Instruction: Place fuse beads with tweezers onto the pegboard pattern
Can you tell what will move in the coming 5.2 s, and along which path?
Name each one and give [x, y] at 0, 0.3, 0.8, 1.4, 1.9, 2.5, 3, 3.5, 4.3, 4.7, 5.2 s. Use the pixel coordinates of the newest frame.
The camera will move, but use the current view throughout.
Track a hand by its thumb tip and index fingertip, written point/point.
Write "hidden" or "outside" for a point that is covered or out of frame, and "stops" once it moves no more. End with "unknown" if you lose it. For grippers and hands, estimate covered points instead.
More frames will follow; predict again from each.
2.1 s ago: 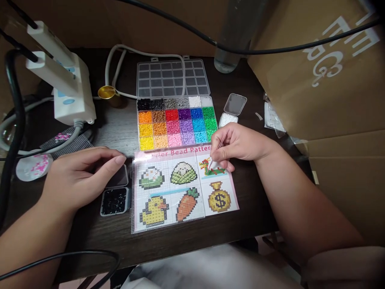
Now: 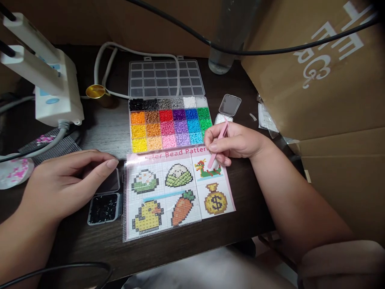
pink tweezers: [218, 144] [217, 144] [215, 143] [215, 141] [215, 141] [215, 143] [212, 142] [221, 143] [224, 107] [251, 95] [238, 108]
left hand: [112, 163]/[114, 164] [113, 162]/[114, 163] [111, 163]/[110, 165] [110, 164]/[106, 166] [109, 164]/[103, 168] [101, 161]/[101, 161] [98, 159]/[101, 160] [98, 159]/[102, 160] [98, 159]/[103, 161] [92, 159]/[99, 174] [94, 160]/[103, 173]
right hand: [209, 151]/[211, 150] [209, 152]/[210, 150] [207, 151]/[209, 151] [205, 148]/[207, 150] [205, 149]/[208, 151] [207, 149]/[205, 154] [205, 126]/[205, 149] [212, 119]/[217, 152] [225, 108]/[213, 94] [277, 123]/[232, 80] [266, 73]/[216, 98]

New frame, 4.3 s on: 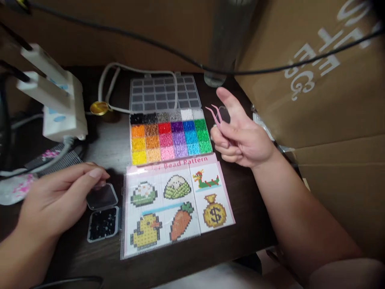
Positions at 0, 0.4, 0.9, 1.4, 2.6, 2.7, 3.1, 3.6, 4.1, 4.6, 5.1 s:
pink tweezers: [219, 123] [241, 116] [232, 123] [221, 131] [236, 135] [235, 136] [216, 142] [214, 155] [212, 154] [211, 160] [157, 200]
left hand: [103, 173]/[107, 175] [97, 174]/[103, 188] [99, 175]/[106, 187] [97, 177]/[108, 187] [99, 174]/[110, 185] [98, 175]/[108, 185] [95, 173]/[102, 187] [94, 172]/[102, 186] [96, 173]/[104, 185] [99, 173]/[107, 184] [103, 176]/[111, 186]
right hand: [220, 124]/[209, 112] [264, 143]/[224, 101] [255, 93]/[212, 114] [213, 122]/[209, 124] [216, 129]/[225, 130] [218, 131]/[224, 132] [207, 140]/[208, 138] [203, 151]/[202, 151] [202, 151]/[202, 152] [198, 157]/[197, 156] [142, 212]/[144, 213]

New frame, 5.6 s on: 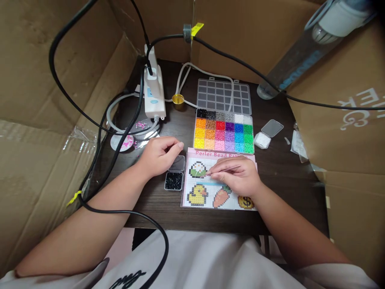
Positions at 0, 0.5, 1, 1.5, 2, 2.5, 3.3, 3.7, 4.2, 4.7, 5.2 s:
pink tweezers: [221, 170] [224, 169] [254, 151] [250, 152] [249, 153] [233, 166] [222, 173] [221, 173] [221, 173] [289, 141] [265, 145]
right hand: [210, 176]/[208, 176] [215, 173]/[214, 172] [250, 152]/[248, 151] [247, 152]/[244, 151] [243, 153]/[238, 154] [222, 169]/[223, 169] [211, 179]/[210, 179] [210, 180]/[209, 180] [210, 180]/[209, 179] [279, 142]/[277, 142] [255, 144]/[254, 142]

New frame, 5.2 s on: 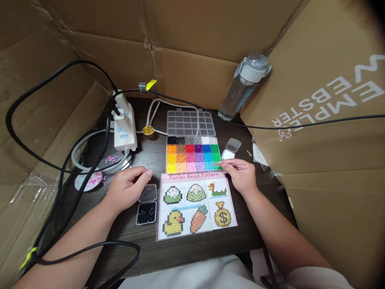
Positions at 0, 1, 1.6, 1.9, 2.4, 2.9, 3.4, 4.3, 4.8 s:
pink tweezers: [229, 164] [227, 165] [227, 165] [229, 166] [195, 196] [193, 197] [192, 197] [227, 163] [226, 166]
right hand: [221, 164]/[220, 163] [218, 164]/[217, 165] [219, 165]/[217, 165] [221, 164]/[221, 164] [184, 203]/[183, 204] [183, 206]/[182, 205] [183, 207]/[181, 206] [223, 163]/[221, 163] [218, 165]/[217, 165]

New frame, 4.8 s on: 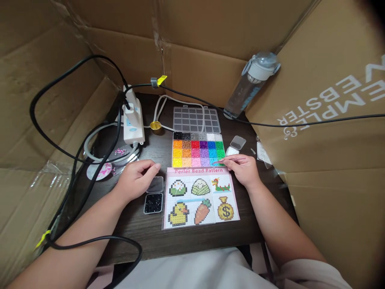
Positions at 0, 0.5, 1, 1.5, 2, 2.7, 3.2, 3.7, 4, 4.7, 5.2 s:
pink tweezers: [230, 161] [233, 160] [199, 187] [197, 189] [199, 187] [230, 161] [229, 161] [231, 161] [231, 162] [232, 161] [201, 188]
right hand: [223, 160]/[221, 161] [224, 159]/[223, 159] [188, 196]/[188, 195] [188, 198]/[187, 197] [191, 194]/[189, 193] [224, 159]/[222, 159] [223, 160]/[221, 160] [225, 159]/[223, 159] [225, 159]/[223, 159] [223, 160]/[221, 160] [190, 194]/[189, 195]

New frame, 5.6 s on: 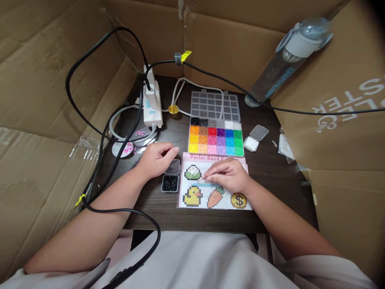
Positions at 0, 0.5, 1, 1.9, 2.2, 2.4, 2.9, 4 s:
pink tweezers: [214, 173] [215, 173] [252, 148] [250, 150] [253, 148] [247, 153] [217, 173] [218, 171]
right hand: [205, 179]/[203, 180] [206, 179]/[205, 178] [247, 147]/[245, 146] [243, 148]/[240, 148] [247, 146]/[244, 147] [236, 152]/[234, 153] [208, 178]/[206, 178] [208, 178]/[207, 178]

